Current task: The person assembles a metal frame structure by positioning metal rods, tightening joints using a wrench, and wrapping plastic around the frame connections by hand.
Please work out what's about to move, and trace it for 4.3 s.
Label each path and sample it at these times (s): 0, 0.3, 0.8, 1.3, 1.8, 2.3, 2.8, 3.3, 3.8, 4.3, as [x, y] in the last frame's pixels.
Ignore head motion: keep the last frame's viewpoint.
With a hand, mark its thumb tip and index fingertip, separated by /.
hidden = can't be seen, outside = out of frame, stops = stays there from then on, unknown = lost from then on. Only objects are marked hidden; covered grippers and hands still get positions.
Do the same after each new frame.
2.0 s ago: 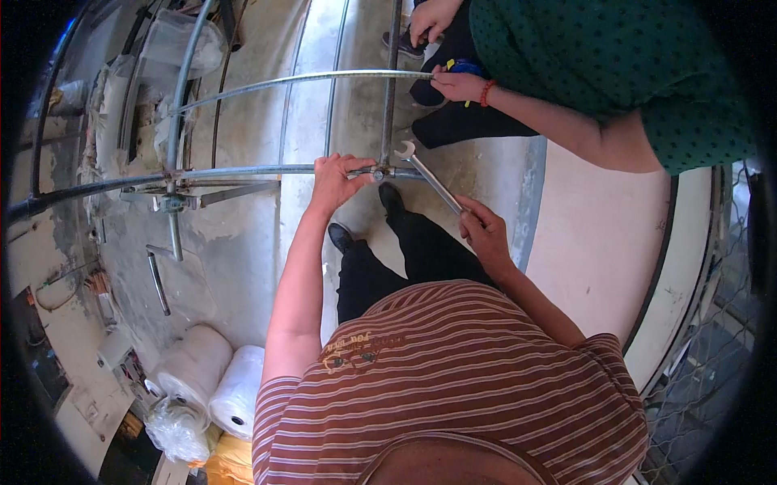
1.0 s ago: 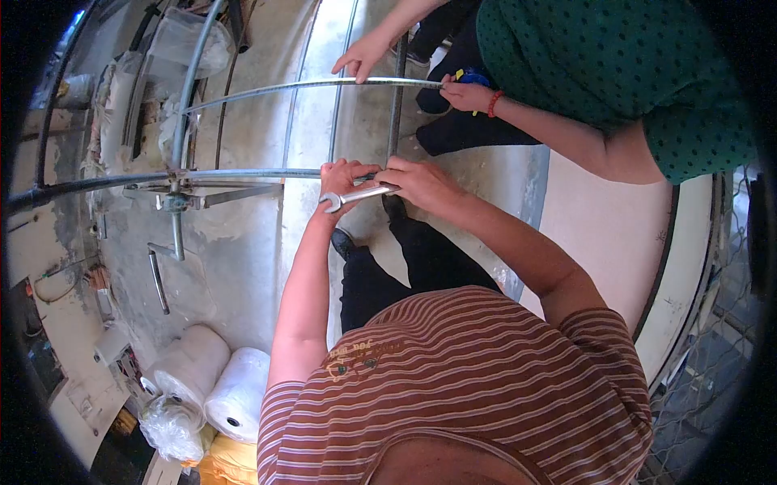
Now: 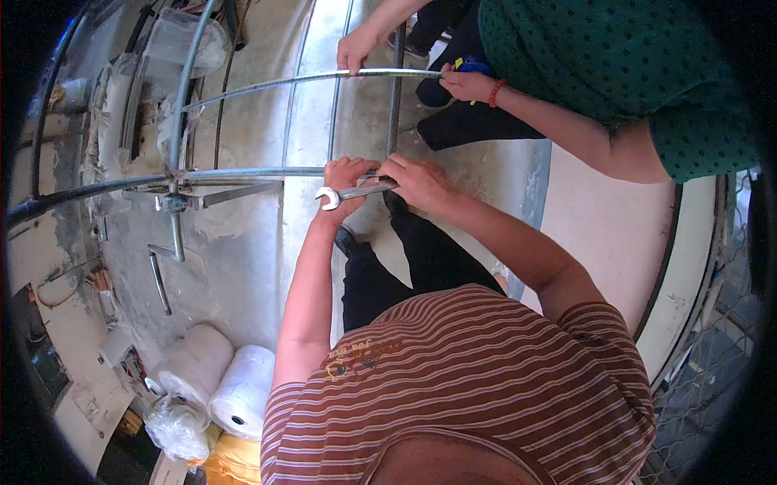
silver combination wrench: [370, 188] [374, 169] [424, 175] [420, 142] [425, 196] [428, 193] [419, 137] [407, 231] [439, 159] [412, 138]
right hand: [390, 183]/[387, 174] [387, 186]/[391, 173] [402, 169]/[412, 184] [388, 177]/[403, 174] [385, 182]/[389, 189] [396, 191]/[401, 198] [392, 182]/[405, 180] [388, 185]/[383, 192] [393, 183]/[403, 185] [390, 180]/[402, 176]

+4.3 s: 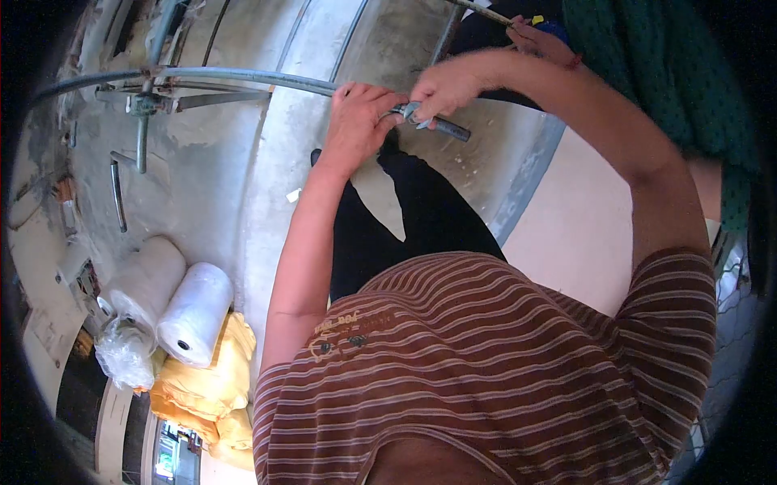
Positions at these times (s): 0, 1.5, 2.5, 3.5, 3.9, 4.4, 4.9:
silver combination wrench: [461, 82] [467, 159] [449, 170] [503, 245] [497, 252] [484, 266] [332, 272]
left hand: [397, 118]/[404, 99] [398, 123]/[401, 103] [253, 215]/[243, 199] unknown
right hand: [419, 121]/[433, 121] [480, 189]/[488, 201] [455, 192]/[457, 207] [480, 246]/[474, 251] [464, 262]/[457, 269] [471, 273]/[464, 287] [329, 237]/[313, 247]

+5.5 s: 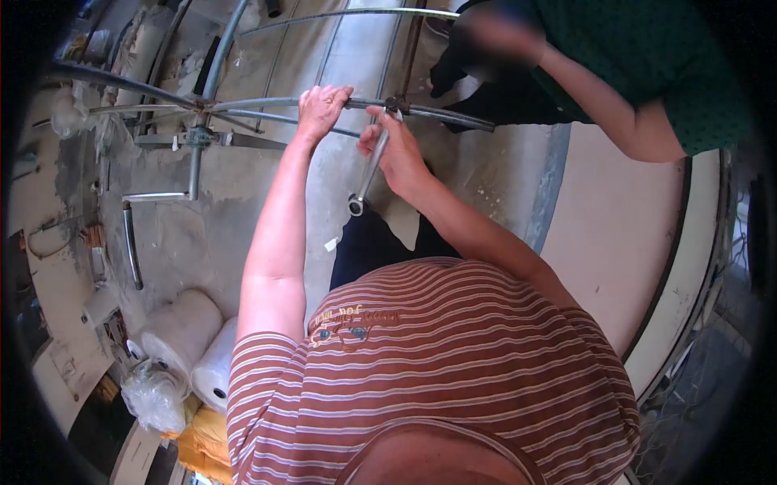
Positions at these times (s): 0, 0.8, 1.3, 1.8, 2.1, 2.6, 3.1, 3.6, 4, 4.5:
silver combination wrench: [375, 160] [348, 136] [359, 141] [407, 164] [449, 112] [520, 178] [529, 173] [519, 142] [469, 103] [369, 67]
left hand: [346, 94]/[349, 94] [325, 163]/[317, 168] [346, 156]/[321, 172] [422, 193]/[417, 202] [441, 153]/[437, 152] [418, 106]/[406, 105] [423, 101]/[402, 108] [429, 103]/[420, 114] [434, 104]/[419, 114] [429, 114]/[417, 118]
right hand: [385, 114]/[368, 116] [385, 98]/[369, 96] [391, 107]/[375, 112] [391, 111]/[381, 128] [419, 106]/[425, 110] [516, 156]/[505, 166] [524, 212]/[513, 203] [535, 172]/[520, 162] [498, 127]/[482, 110] [389, 77]/[385, 75]

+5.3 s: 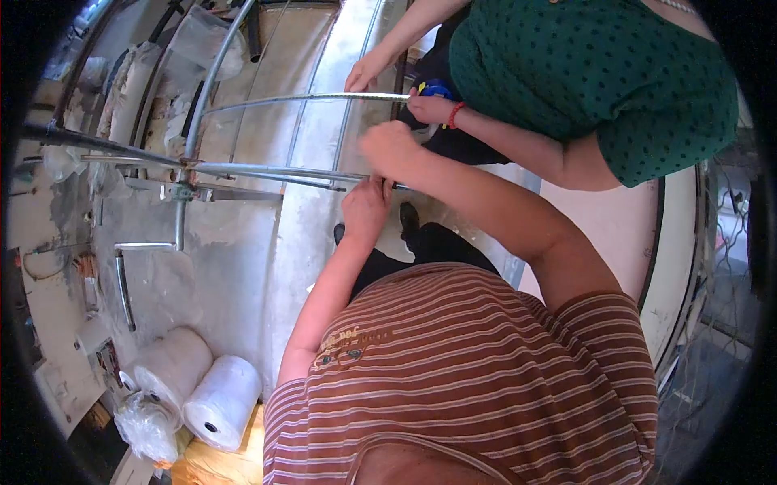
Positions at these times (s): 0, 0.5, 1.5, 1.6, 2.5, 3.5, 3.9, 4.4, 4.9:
silver combination wrench: [352, 153] [373, 158] [361, 150] [376, 161] [450, 197] [382, 186] [402, 175] [383, 184] [379, 184]
right hand: [370, 159]/[369, 154] [384, 168]/[382, 163] [398, 178]/[389, 158] [401, 182]/[394, 165] [444, 218]/[446, 222] [394, 192]/[401, 182] [402, 191]/[402, 174] [392, 192]/[391, 182] [390, 191]/[395, 179]

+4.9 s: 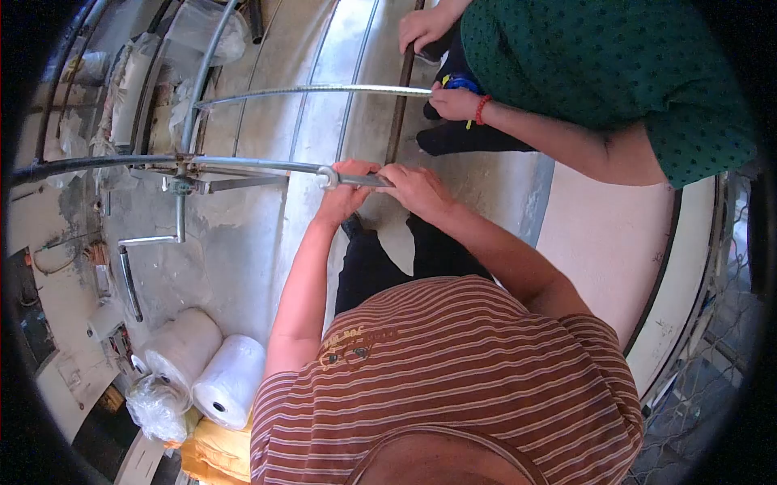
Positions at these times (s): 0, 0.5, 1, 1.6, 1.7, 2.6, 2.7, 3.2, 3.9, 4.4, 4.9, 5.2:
silver combination wrench: [369, 181] [443, 202] [431, 157] [423, 188] [420, 192] [422, 216] [418, 219] [360, 220] [439, 176] [429, 155] [435, 175] [434, 175]
left hand: [375, 184]/[377, 170] [381, 186]/[377, 169] [379, 188]/[376, 170] [378, 186]/[377, 170] [378, 187]/[376, 170] [376, 184]/[377, 170] [377, 185]/[377, 169] [374, 187]/[374, 171] [378, 184]/[376, 168] [378, 185]/[375, 169] [386, 196]/[374, 171] [388, 194]/[376, 172]
right hand: [380, 189]/[387, 176] [432, 196]/[434, 202] [390, 178]/[410, 178] [386, 182]/[396, 191] [386, 182]/[394, 191] [419, 229]/[428, 241] [413, 234]/[421, 245] [338, 234]/[339, 242] [397, 177]/[419, 189] [383, 181]/[406, 180] [384, 184]/[397, 181] [414, 178]/[427, 196]

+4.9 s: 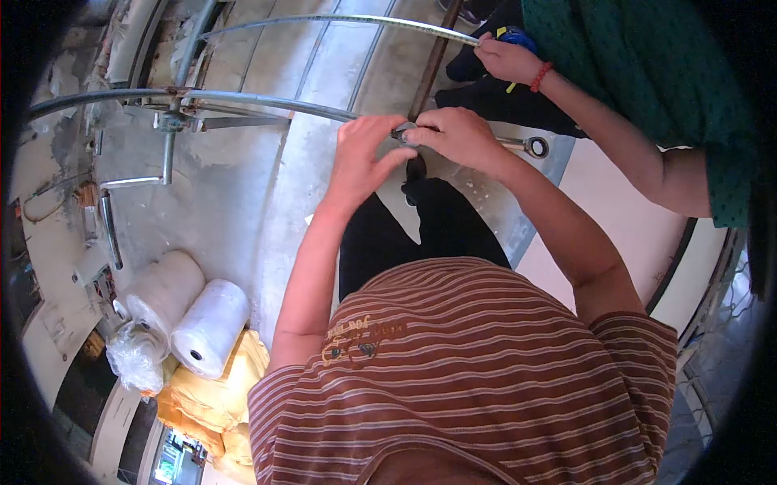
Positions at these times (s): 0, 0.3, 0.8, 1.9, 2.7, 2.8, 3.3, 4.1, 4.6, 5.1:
silver combination wrench: [471, 139] [471, 139] [474, 140] [469, 152] [468, 162] [467, 166] [462, 175] [473, 179] [464, 173] [464, 173]
left hand: [410, 153]/[400, 122] [412, 151]/[402, 123] [411, 157]/[401, 122] [414, 157]/[396, 123] [421, 159]/[396, 124] [418, 161]/[395, 126] [415, 162]/[395, 127] [403, 150]/[397, 125] [402, 150]/[398, 131] [250, 163]/[247, 145]
right hand: [410, 139]/[423, 137] [448, 138]/[457, 161] [474, 150]/[486, 161] [487, 169]/[486, 182] [491, 180]/[488, 190] [488, 183]/[486, 192] [481, 194]/[476, 201] [484, 185]/[478, 198] stops

